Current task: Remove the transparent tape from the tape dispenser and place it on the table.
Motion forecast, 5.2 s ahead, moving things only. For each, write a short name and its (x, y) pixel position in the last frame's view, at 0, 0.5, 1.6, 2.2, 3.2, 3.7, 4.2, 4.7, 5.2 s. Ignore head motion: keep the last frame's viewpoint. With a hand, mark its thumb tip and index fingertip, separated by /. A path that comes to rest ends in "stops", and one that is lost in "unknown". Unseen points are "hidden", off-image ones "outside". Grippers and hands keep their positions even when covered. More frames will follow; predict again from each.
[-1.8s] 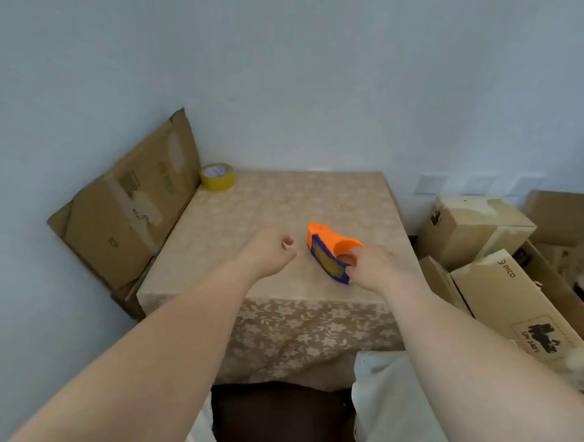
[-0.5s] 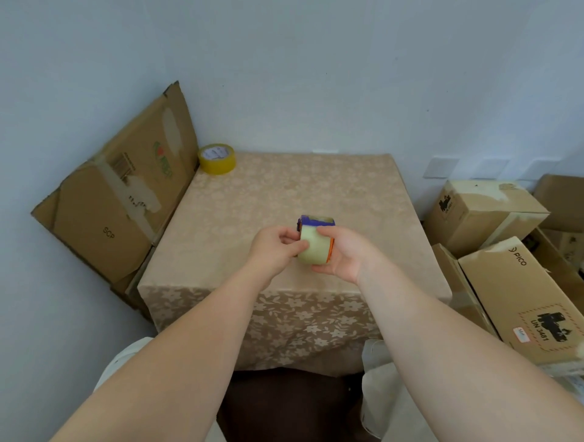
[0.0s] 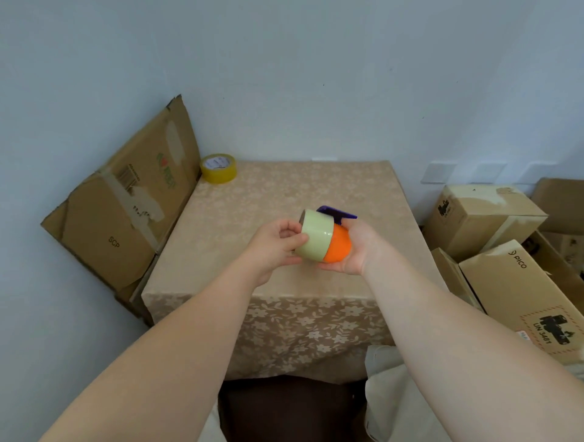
orange and blue tape dispenser: (339, 237) (354, 219) (350, 259) stops
pale transparent tape roll: (315, 235) (283, 216) (309, 225) (309, 224) (321, 233) (311, 237) (309, 230) (311, 196) (308, 178)
left hand: (307, 237)/(305, 233) (276, 207)/(276, 200) (300, 232)/(300, 227) (304, 242)/(305, 230) (311, 244)/(312, 229) (292, 243)/(305, 231) (293, 234)/(305, 224) (293, 194)/(299, 186) (296, 179)/(308, 169)
right hand: (338, 220)/(320, 227) (355, 227)/(350, 234) (315, 228)/(311, 220) (300, 230)/(300, 217) (298, 225)/(301, 218) (288, 224)/(310, 200) (306, 201)/(309, 199) (333, 185)/(321, 183) (316, 171)/(308, 165)

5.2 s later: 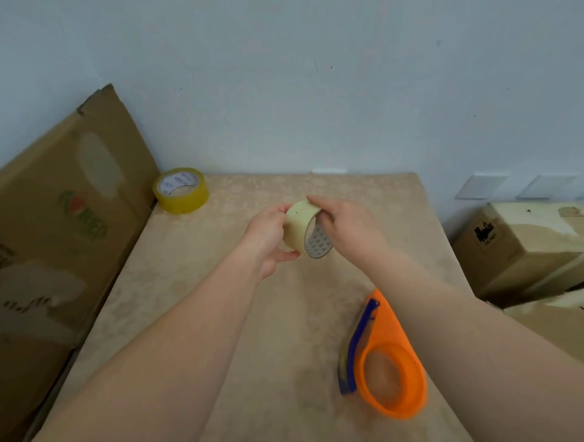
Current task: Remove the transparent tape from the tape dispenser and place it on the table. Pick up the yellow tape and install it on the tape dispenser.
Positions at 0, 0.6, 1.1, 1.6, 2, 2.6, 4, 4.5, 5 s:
pale transparent tape roll: (308, 229) (358, 191) (371, 182) (393, 183) stops
yellow tape roll: (181, 190) (181, 190) (181, 190) (181, 190) (181, 190) (179, 189) (253, 360) (263, 386) (251, 387)
left hand: (289, 224)/(307, 209) (313, 204)/(315, 193) (317, 212)/(321, 203) (308, 215)/(314, 206) (248, 210)/(254, 203) (186, 215)/(185, 191) (226, 368)/(241, 371) outside/(268, 413) (237, 413)/(236, 396)
right hand: (320, 209)/(308, 196) (375, 190)/(371, 186) (377, 198)/(378, 188) (376, 198)/(393, 181) (281, 225)/(276, 222) (265, 251)/(262, 234) (277, 339)/(271, 319) (277, 383)/(281, 336) (258, 423)/(258, 363)

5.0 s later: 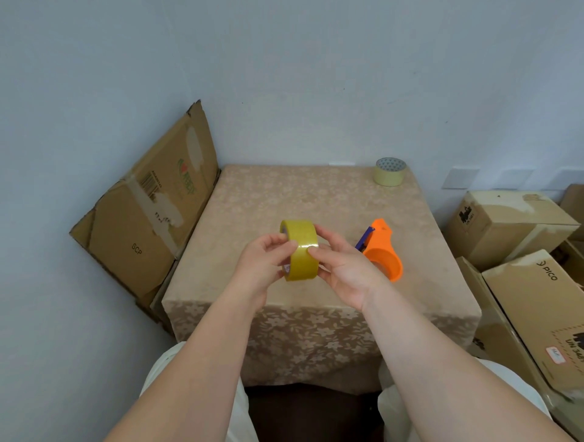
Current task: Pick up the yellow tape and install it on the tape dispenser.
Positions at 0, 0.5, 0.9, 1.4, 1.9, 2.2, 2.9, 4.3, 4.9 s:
orange and blue tape dispenser: (381, 249) (381, 249) (381, 249) (381, 249) (373, 246) (375, 253) (332, 219) (333, 206) (309, 207)
yellow tape roll: (299, 250) (304, 243) (305, 247) (324, 258) (318, 261) (319, 265) (323, 258) (330, 235) (321, 250)
left hand: (298, 242)/(296, 238) (303, 266)/(299, 250) (304, 255)/(303, 245) (324, 284)/(326, 267) (324, 265)/(323, 246) (315, 247)/(317, 244) (300, 220)/(316, 240) (311, 204)/(337, 211) (323, 221)/(335, 223)
right hand: (307, 250)/(306, 227) (311, 237)/(302, 235) (312, 242)/(302, 241) (334, 231)/(323, 237) (360, 277)/(367, 270) (372, 256)/(379, 248) (330, 233)/(323, 225) (341, 220)/(331, 223) (322, 221)/(305, 230)

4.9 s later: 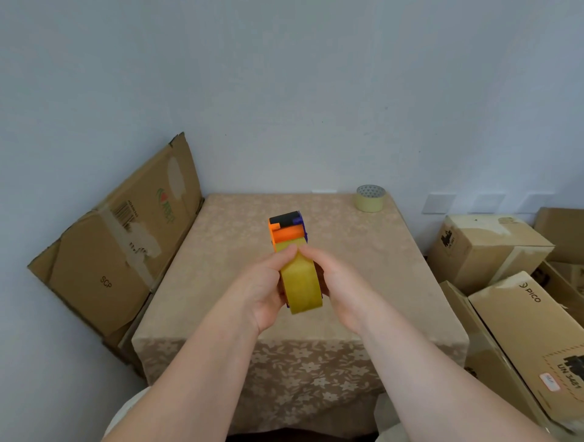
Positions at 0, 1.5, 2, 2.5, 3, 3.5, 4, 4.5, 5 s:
orange and blue tape dispenser: (289, 234) (286, 249) (302, 248) (314, 262) (289, 294) (297, 300) (306, 309) (310, 331) (306, 327)
yellow tape roll: (299, 278) (311, 277) (298, 274) (286, 283) (278, 261) (291, 268) (302, 280) (302, 304) (300, 303)
left hand: (299, 247)/(313, 249) (309, 270)/(309, 278) (290, 262)/(300, 255) (271, 255)/(281, 265) (275, 248)/(288, 248) (279, 257)/(285, 250) (280, 277)/(287, 260) (280, 302)/(286, 290) (275, 302)/(282, 289)
right hand: (298, 247)/(283, 257) (313, 248)/(296, 257) (322, 240)/(302, 252) (338, 239)/(297, 254) (294, 334)/(277, 286) (305, 312)/(293, 275) (320, 315)/(307, 295) (328, 336)/(306, 319) (322, 333)/(305, 318)

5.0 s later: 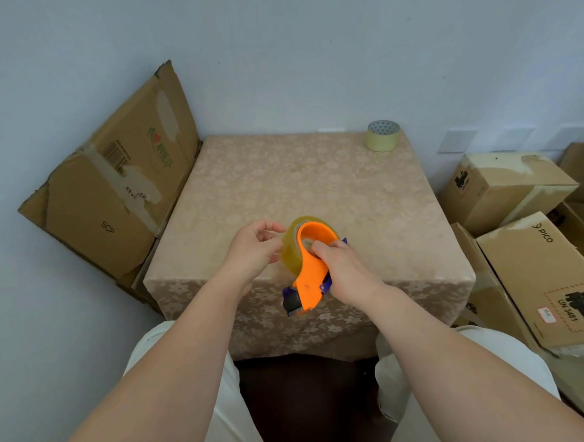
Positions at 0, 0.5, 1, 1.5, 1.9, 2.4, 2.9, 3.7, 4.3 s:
orange and blue tape dispenser: (312, 268) (311, 267) (321, 258) (325, 250) (327, 249) (330, 243) (304, 239) (311, 223) (320, 178)
yellow tape roll: (306, 245) (308, 244) (316, 234) (321, 227) (324, 227) (327, 223) (319, 272) (352, 258) (323, 218)
left hand: (280, 244)/(287, 231) (281, 238)/(286, 237) (296, 248)/(297, 254) (293, 247)/(294, 255) (287, 245)/(288, 251) (300, 236)/(299, 237) (254, 217)/(251, 218) (265, 196)/(268, 183) (293, 196)/(294, 195)
right hand: (328, 273)/(311, 260) (324, 275)/(310, 257) (324, 278)/(320, 264) (320, 274)/(319, 257) (320, 273)/(318, 252) (316, 271)/(320, 247) (311, 233)/(315, 242) (311, 217)/(329, 229) (318, 188)/(316, 185)

